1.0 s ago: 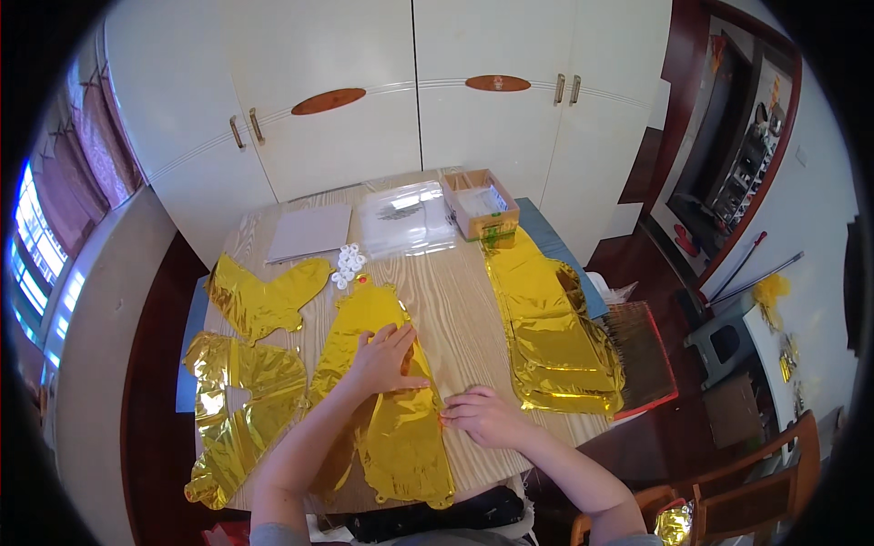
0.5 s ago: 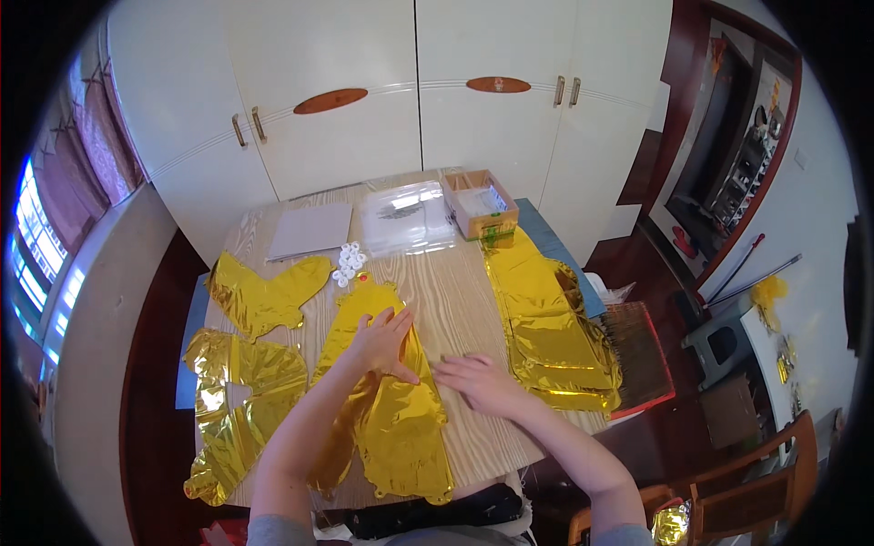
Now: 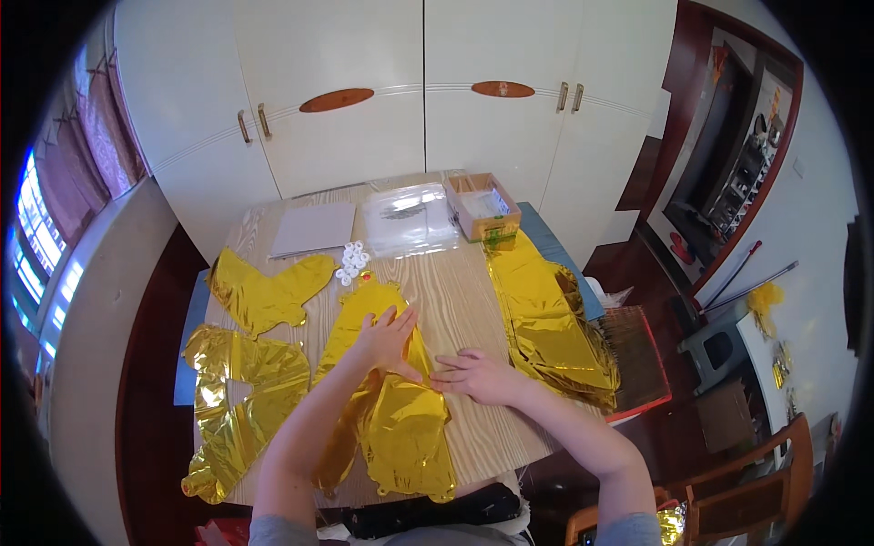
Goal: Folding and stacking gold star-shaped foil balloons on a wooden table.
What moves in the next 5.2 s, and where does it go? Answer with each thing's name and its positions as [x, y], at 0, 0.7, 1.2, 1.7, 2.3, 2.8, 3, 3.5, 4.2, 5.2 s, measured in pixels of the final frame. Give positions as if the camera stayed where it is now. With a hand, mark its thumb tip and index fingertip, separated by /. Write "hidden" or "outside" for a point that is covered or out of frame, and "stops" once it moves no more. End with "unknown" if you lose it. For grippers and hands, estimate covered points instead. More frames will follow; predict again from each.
gold foil balloon: [389, 392] [388, 387] [379, 385] [391, 386] [392, 385] [395, 385] [395, 386] [389, 389] [391, 392] [417, 386]
left hand: [416, 385]/[413, 313] [428, 349]/[412, 302] [359, 419]/[338, 368] [375, 436]/[370, 380] unknown
right hand: [461, 387]/[433, 383] [476, 419]/[447, 416] [437, 376]/[431, 350] [424, 380]/[432, 346] [423, 382]/[432, 345] [422, 384]/[434, 344] [422, 385]/[433, 344] [423, 387]/[422, 356] [395, 417]/[377, 398] [421, 391]/[417, 375]

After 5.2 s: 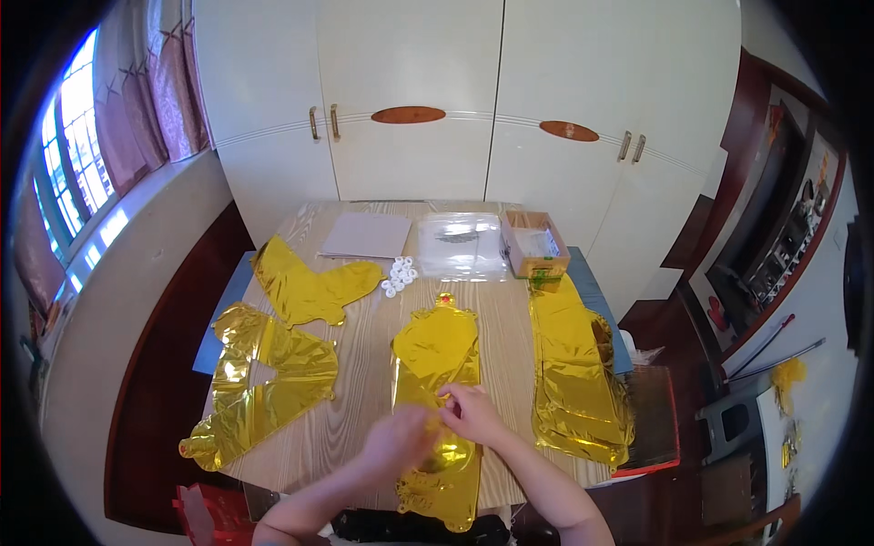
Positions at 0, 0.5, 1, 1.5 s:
left hand: [437, 435]/[434, 418] [409, 396]/[401, 357] [413, 393]/[411, 356] [415, 396]/[415, 360]
right hand: [441, 412]/[440, 396] [443, 423]/[443, 422] [446, 426]/[448, 426] [446, 418]/[446, 409]

